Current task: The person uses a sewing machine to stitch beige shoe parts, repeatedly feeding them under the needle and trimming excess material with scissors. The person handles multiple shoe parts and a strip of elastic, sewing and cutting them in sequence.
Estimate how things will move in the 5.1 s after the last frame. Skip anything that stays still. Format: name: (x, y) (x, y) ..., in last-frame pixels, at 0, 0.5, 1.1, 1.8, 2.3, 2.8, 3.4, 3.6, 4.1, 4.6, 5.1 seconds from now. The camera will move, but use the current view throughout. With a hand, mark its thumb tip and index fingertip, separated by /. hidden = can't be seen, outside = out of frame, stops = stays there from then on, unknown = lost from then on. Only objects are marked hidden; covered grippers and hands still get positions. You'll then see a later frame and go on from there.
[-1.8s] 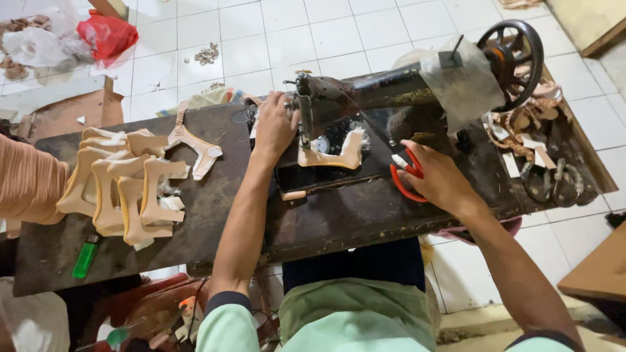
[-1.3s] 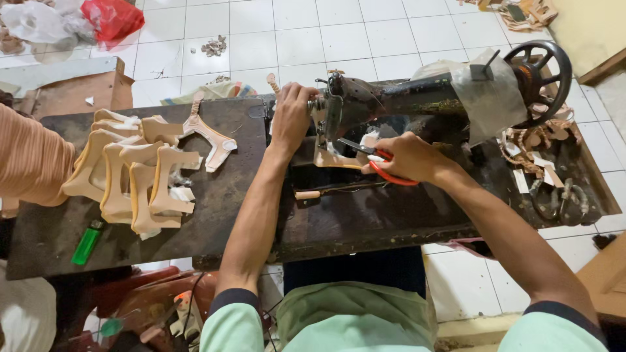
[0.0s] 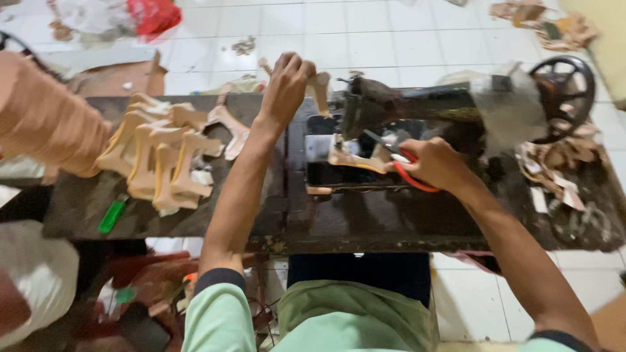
red-handled scissors: (399, 157) (411, 170) (450, 179) stops
beige shoe upper with braided strap: (311, 82) (250, 130) (239, 125) stops
beige U-shaped shoe upper: (359, 159) (359, 159) (371, 158) (369, 145) (375, 145) (364, 160) (363, 163) (364, 162) (361, 167) (354, 161) (354, 157)
left hand: (302, 78)/(309, 71) (246, 124)/(253, 104) (351, 167)/(357, 153) (344, 157)/(355, 141) (371, 152)/(368, 143) (363, 172)/(366, 158) (366, 169)/(368, 155) (365, 169)/(367, 155) (355, 169)/(359, 156) (346, 162)/(346, 152) (342, 162)/(341, 153)
right hand: (393, 166)/(405, 152) (410, 178)/(420, 154) (392, 177)/(406, 152) (361, 155)/(363, 145) (368, 154)/(373, 143) (391, 130)/(387, 125) (374, 129)/(374, 130) (375, 130)/(372, 129) (373, 131)/(368, 129) (368, 173)/(378, 160) (376, 174)/(365, 162)

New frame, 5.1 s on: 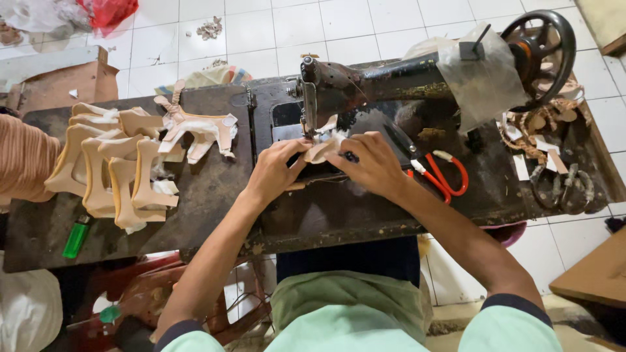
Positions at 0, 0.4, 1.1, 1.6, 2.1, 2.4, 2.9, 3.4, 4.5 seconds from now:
beige U-shaped shoe upper: (324, 147) (321, 153) (321, 151) (320, 153) (320, 150) (318, 147) (315, 150) (313, 142) (303, 148)
left hand: (307, 156)/(305, 147) (315, 169)/(318, 160) (319, 175)/(325, 157) (315, 167)/(323, 153) (308, 163)/(318, 147) (309, 154)/(314, 143) (316, 150)/(304, 129) (310, 146)/(308, 122) (319, 157)/(310, 153)
right hand: (344, 167)/(329, 156) (338, 172)/(331, 165) (343, 175)/(340, 166) (345, 168)/(340, 157) (344, 165)/(336, 153) (341, 169)/(330, 156) (333, 121)/(347, 128) (332, 116)/(326, 113) (331, 118)/(328, 118)

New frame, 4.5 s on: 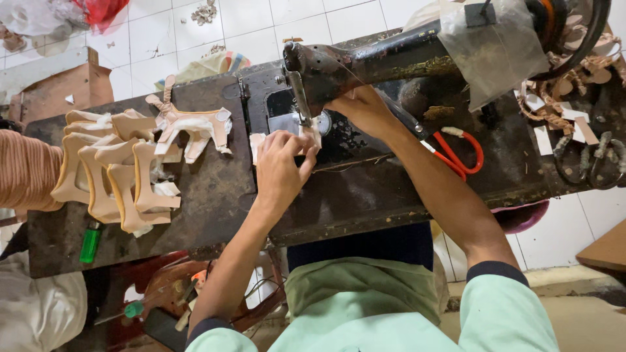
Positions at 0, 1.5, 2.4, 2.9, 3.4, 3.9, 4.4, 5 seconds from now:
beige U-shaped shoe upper: (303, 137) (278, 110) (275, 147) (284, 149) stops
small braided beige strap: hidden hidden hidden hidden hidden (582, 77) (582, 155) (379, 189)
black sewing machine handwheel: (561, 22) (547, 25) stops
left hand: (316, 149)/(306, 146) (266, 108)/(251, 98) (275, 164)/(238, 138) (357, 190)/(353, 175) (364, 179)/(361, 166) (356, 179)/(353, 167) (437, 190)/(443, 174) (373, 190)/(379, 164)
right hand: (327, 104)/(325, 104) outside (314, 119)/(316, 111) (611, 84)/(611, 78) (561, 62)/(556, 42) (587, 78)/(588, 76) (603, 145)/(613, 153) (391, 184)/(391, 171)

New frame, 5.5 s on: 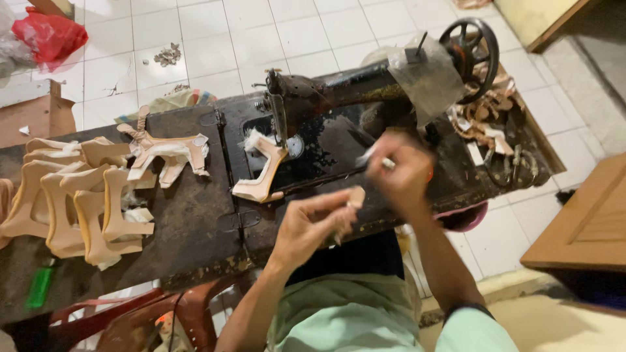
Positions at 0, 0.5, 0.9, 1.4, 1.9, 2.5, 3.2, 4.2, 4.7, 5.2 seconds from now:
beige U-shaped shoe upper: (267, 168) (267, 168) (267, 168) (267, 148) (266, 146) stops
small braided beige strap: (350, 207) (305, 163) (335, 185) (309, 150) (298, 141) (300, 141) (303, 137) stops
black sewing machine handwheel: (468, 61) (468, 61) (468, 61) (468, 61) (468, 61) (468, 61) (470, 48) (471, 55) stops
left hand: (347, 217)/(350, 193) (305, 165)/(298, 149) (327, 195)/(324, 181) (285, 167)/(288, 150) (283, 161)/(282, 151) (282, 162)/(283, 151) (283, 167)/(286, 146) (282, 174)/(285, 144) (282, 167)/(283, 142) (280, 160)/(286, 144)
right hand: (378, 151)/(379, 152) (444, 341)/outside (338, 214)/(336, 165) (327, 149)/(325, 147) (303, 141)/(306, 137) (304, 142)/(303, 134) (454, 23)/(457, 17) (302, 109)/(295, 97) (312, 144)/(305, 134) (309, 140)/(306, 133)

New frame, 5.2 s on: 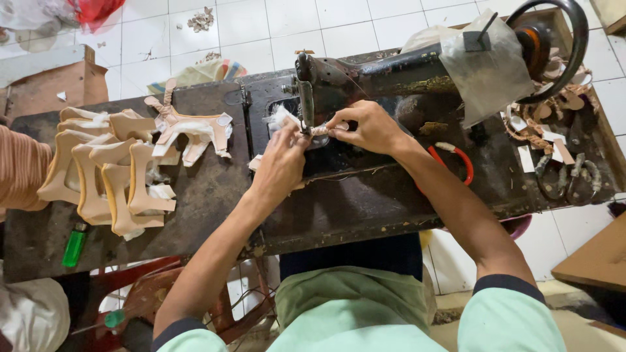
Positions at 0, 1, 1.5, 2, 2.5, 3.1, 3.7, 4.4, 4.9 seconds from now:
beige U-shaped shoe upper: (285, 129) (283, 127) (290, 137) (331, 154) (333, 156) (335, 155) (330, 158) stops
small braided beige strap: (328, 128) (331, 125) (326, 124) (295, 114) (299, 117) (296, 118) (299, 120) hidden hidden
black sewing machine handwheel: (544, 49) (544, 49) (544, 49) (544, 49) (539, 41) (550, 62) stops
left hand: (299, 153)/(307, 136) (301, 150)/(307, 139) (294, 135)/(292, 127) (303, 155)/(300, 145) (305, 158)/(309, 144) (307, 154)/(303, 151) (307, 159)/(305, 151) (316, 161)/(310, 147) (320, 167)/(314, 151)
right hand: (332, 133)/(330, 125) (330, 130)/(329, 122) (325, 97)/(323, 85) (503, 104)/(503, 98) (579, 16)/(583, 19) (370, 224)/(390, 234) outside (577, 149)/(586, 144) (544, 160)/(547, 152)

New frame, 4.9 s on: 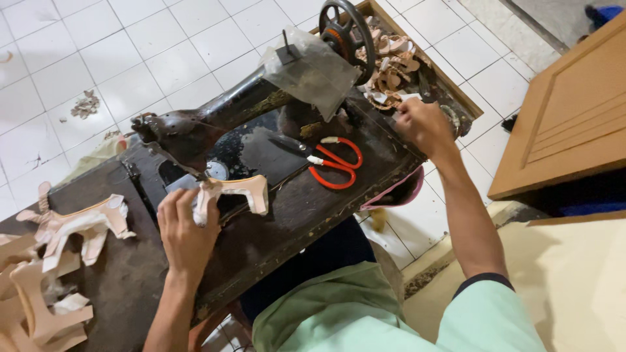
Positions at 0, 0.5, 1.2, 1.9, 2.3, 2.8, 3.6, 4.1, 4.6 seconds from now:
red-handled scissors: (317, 156) (317, 156) (338, 243) (345, 241) (346, 238) (348, 235) (322, 152) stops
flat beige and white strip: (399, 122) (296, 196) (295, 189) (310, 188) (311, 187) (307, 188) (261, 205) (232, 192) (207, 180)
left hand: (214, 203)/(199, 192) (285, 200)/(285, 195) (276, 202)/(280, 203) (293, 201)/(296, 203) (295, 199)/(298, 201) (295, 195)/(301, 197) (250, 214)/(252, 209) (200, 202)/(193, 186) (203, 199)/(196, 195)
right hand: (401, 117)/(400, 109) (310, 187)/(315, 171) (323, 252)/(323, 244) (328, 246)/(335, 245) (332, 242)/(336, 246) (335, 237)/(336, 245) (286, 198)/(284, 182) (221, 172)/(219, 167) (209, 177)/(219, 164)

